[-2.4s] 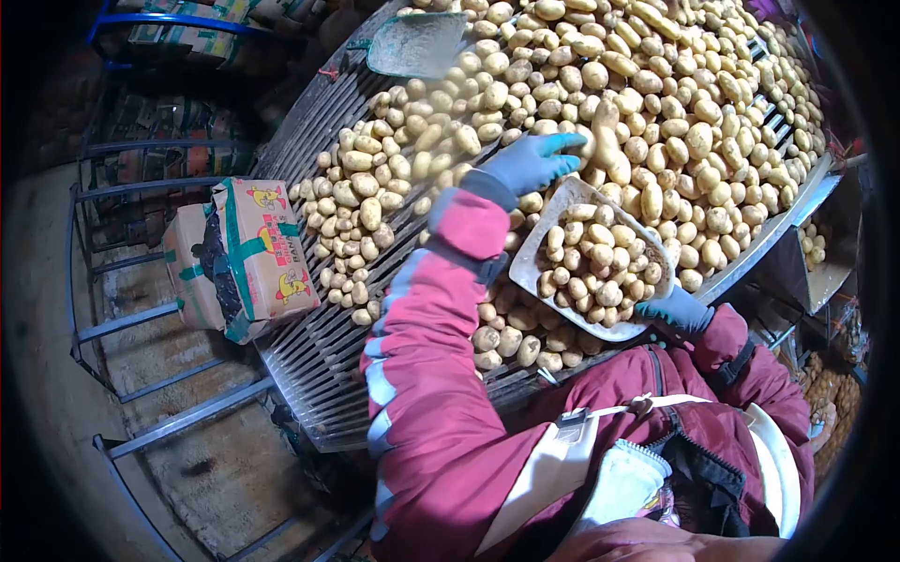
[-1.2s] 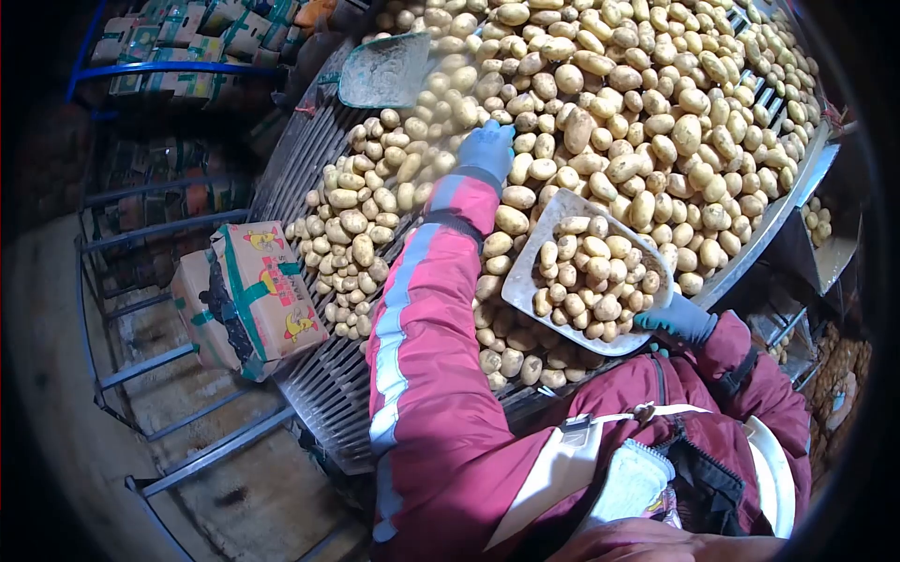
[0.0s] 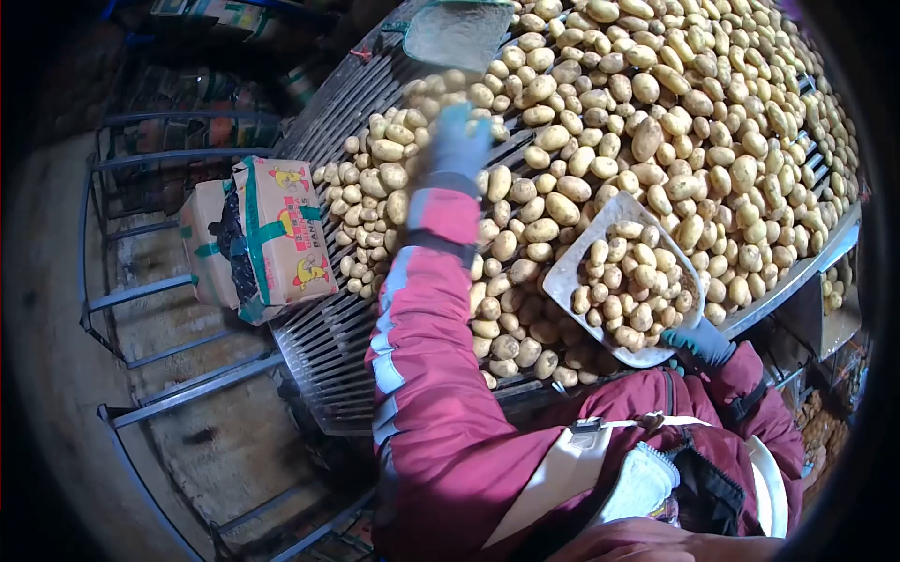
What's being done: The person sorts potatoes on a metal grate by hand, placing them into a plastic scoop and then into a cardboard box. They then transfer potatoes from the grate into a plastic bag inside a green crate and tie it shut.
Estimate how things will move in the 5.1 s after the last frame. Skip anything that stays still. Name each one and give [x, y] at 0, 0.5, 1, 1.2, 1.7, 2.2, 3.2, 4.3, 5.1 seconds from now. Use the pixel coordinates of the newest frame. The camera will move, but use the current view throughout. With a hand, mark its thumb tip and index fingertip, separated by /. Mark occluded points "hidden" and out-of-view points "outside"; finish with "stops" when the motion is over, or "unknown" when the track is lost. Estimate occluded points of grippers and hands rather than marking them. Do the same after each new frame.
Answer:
left hand: [495, 121]/[479, 106] [492, 161]/[484, 139] [459, 177]/[440, 166] [486, 222]/[468, 201] [395, 184]/[387, 178] [418, 179]/[414, 169] [483, 264]/[479, 260] [552, 249]/[551, 227] [459, 254]/[443, 234]
right hand: [665, 337]/[659, 330] [667, 334]/[664, 327] [668, 334]/[663, 333] [667, 338]/[665, 343] [664, 340]/[658, 327] [662, 338]/[657, 312] [663, 335]/[662, 342] [655, 337]/[645, 324] [656, 334]/[654, 307]

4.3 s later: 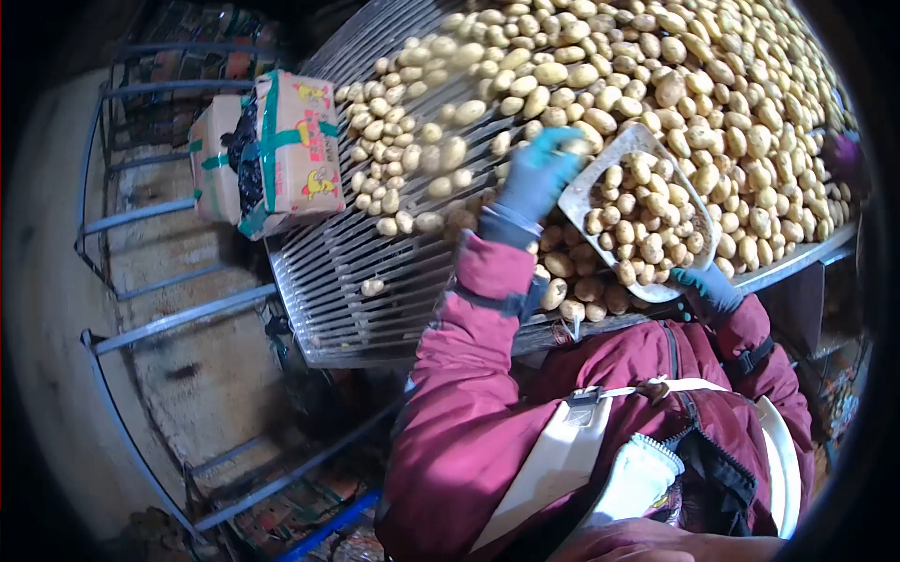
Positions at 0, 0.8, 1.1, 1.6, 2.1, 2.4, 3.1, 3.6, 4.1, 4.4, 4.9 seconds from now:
left hand: [578, 155]/[578, 137] [480, 166]/[466, 146] [380, 170]/[370, 165] [405, 145]/[400, 138] [456, 168]/[453, 155] [470, 157]/[458, 133] [461, 208]/[432, 194] [439, 219]/[422, 203] [398, 187]/[391, 181] [357, 188]/[348, 175] [368, 123]/[365, 107]

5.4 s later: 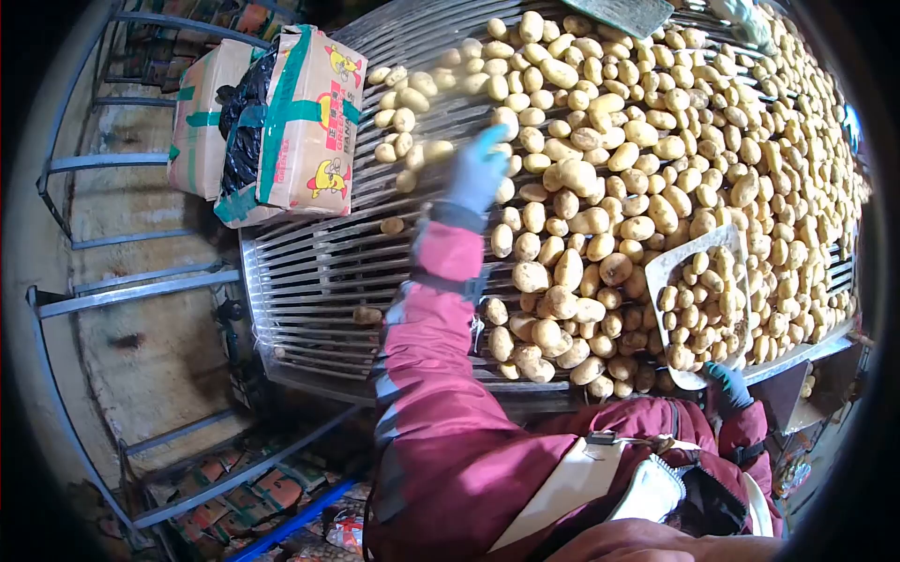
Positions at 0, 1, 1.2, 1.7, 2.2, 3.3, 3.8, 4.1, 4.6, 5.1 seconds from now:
white plastic scoop: [699, 305] [698, 304] [697, 304] [698, 302] [715, 315] [803, 433] [781, 478] [784, 469] [799, 461] [823, 445]
batch of small potatoes: [702, 309] [700, 309] [700, 309] [700, 309] [716, 322] [800, 437] [780, 479] [783, 469] [798, 462] [822, 447]
left hand: [504, 159]/[514, 131] [483, 219]/[485, 220] [467, 167]/[469, 157] [497, 190]/[497, 187] [743, 304]/[747, 282] [792, 369]/[809, 351] [790, 372]/[807, 349] [787, 367]/[808, 349] [812, 354]/[829, 348] [816, 356]/[828, 350]
right hand: [712, 364]/[700, 355] [708, 367]/[700, 346] [706, 367]/[700, 345] [709, 367]/[703, 354] [715, 366]/[708, 367] [777, 461]/[771, 458] [762, 485]/[762, 481] [766, 476]/[767, 469] [782, 471]/[781, 463] [808, 457]/[803, 454]

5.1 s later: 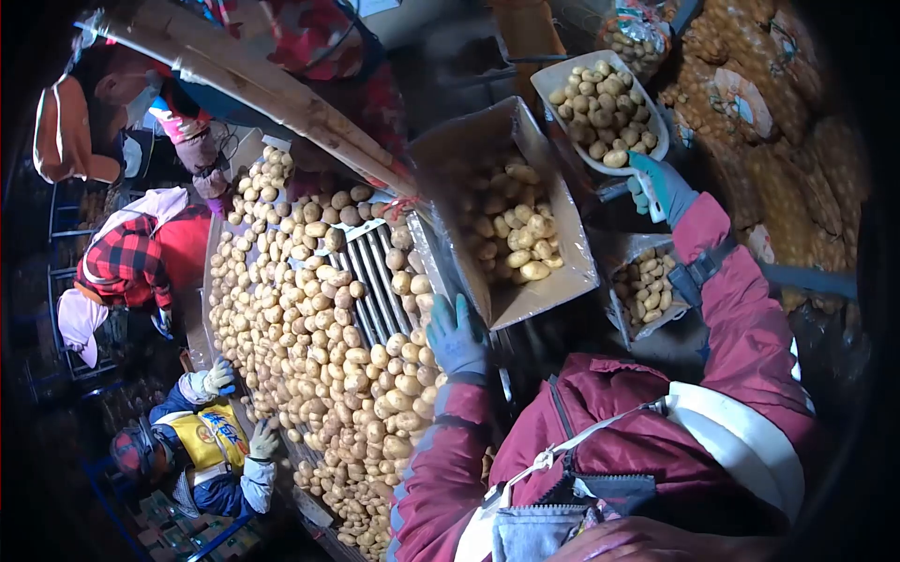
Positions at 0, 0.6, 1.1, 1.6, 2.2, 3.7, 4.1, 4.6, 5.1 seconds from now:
white plastic scoop: [600, 112] [479, 48] [538, 69] [605, 103] [438, 413] [451, 534] [449, 509] [446, 520] [446, 525]
left hand: [476, 324]/[460, 294] [475, 326]/[460, 297] [473, 328]/[459, 303] [486, 378]/[456, 365] [462, 516]/[441, 517] outside [484, 557]/[469, 559] outside outside
right hand: [631, 154]/[628, 176] [512, 66]/[519, 64] [598, 76]/[594, 76] [657, 126]/[651, 131] [505, 395]/[502, 386] [491, 536]/[498, 528] [489, 512]/[490, 501] [475, 521]/[481, 511] [478, 523]/[488, 518]

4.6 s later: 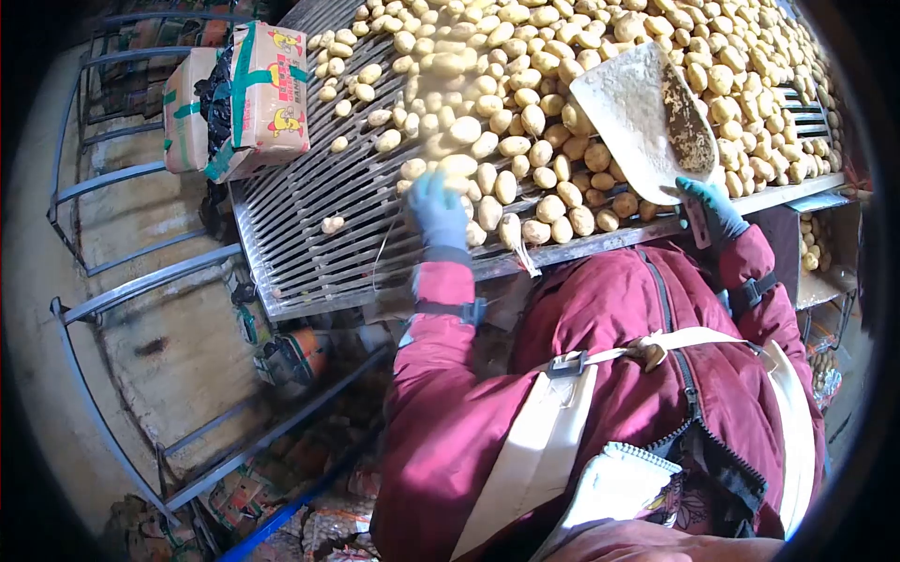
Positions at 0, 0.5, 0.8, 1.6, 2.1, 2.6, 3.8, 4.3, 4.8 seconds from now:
white plastic scoop: [647, 122] [636, 120] [616, 127] [587, 170] [590, 165] [589, 165] [726, 118] [747, 94] [778, 104]
small oval potato: hidden hidden hidden [495, 179] [624, 176] [601, 188] [741, 148] [764, 125] [792, 138]
small oblong potato: hidden hidden hidden hidden hidden hidden [755, 166] [774, 137] [801, 150]
left hand: [452, 194]/[441, 171] [452, 216]/[440, 199] [453, 202]/[437, 186] [484, 183]/[483, 175] [427, 183]/[422, 175] [442, 160]/[434, 150] [617, 68]/[572, 44] [666, 67]/[623, 36] [727, 42]/[696, 5]
right hand: [684, 175]/[669, 178] [670, 177]/[659, 187] [658, 187]/[649, 193] [645, 219]/[630, 198] [642, 218]/[632, 203] [640, 218]/[627, 197] [755, 186]/[743, 188] [777, 157]/[765, 155] [801, 168]/[790, 167]

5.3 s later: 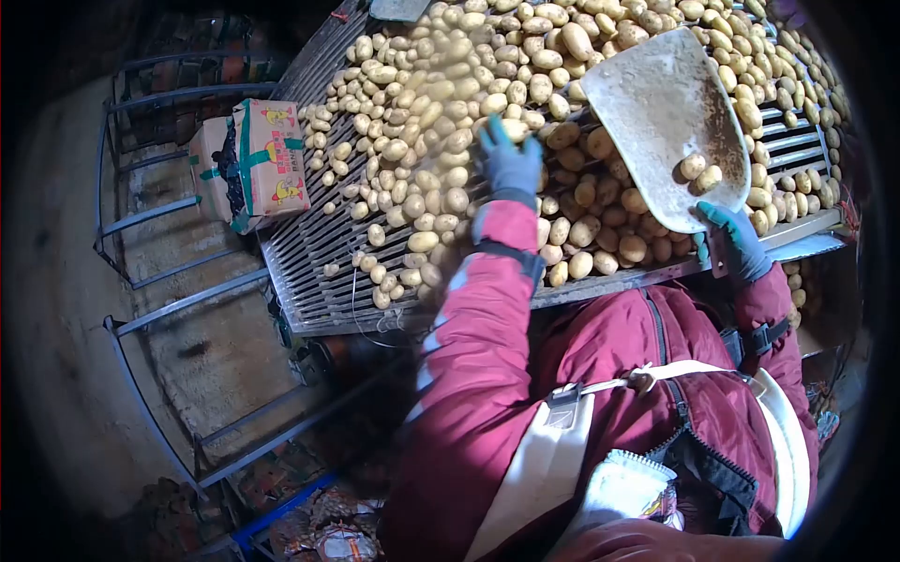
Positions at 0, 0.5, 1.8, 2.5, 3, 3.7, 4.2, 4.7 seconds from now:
white plastic scoop: [668, 129] [651, 141] [660, 147] [660, 153] [660, 164] [672, 168] [658, 175] [655, 168]
small oval potato: [692, 167] [676, 177] [675, 181] [679, 188] [681, 198] [689, 203] [679, 209] [673, 201]
small oblong potato: [707, 180] [691, 187] [688, 191] [694, 198] [696, 207] [704, 213] [694, 217] [688, 211]
small yellow potato: hidden hidden hidden hidden hidden [531, 162] [541, 158] [672, 173]
left hand: [534, 137]/[493, 113] [496, 169]/[468, 148] [451, 161]/[448, 146] [548, 155]/[544, 140] [560, 157]/[550, 143] [537, 160]/[537, 144] [550, 159]/[542, 141] [466, 165]/[452, 149]
right hand: [709, 213]/[697, 210] [691, 209]/[682, 213] [679, 216]/[672, 233] [686, 221]/[679, 236] [693, 225]/[688, 231] [694, 240]/[685, 245] [688, 242]/[687, 240] [680, 235]/[672, 242]

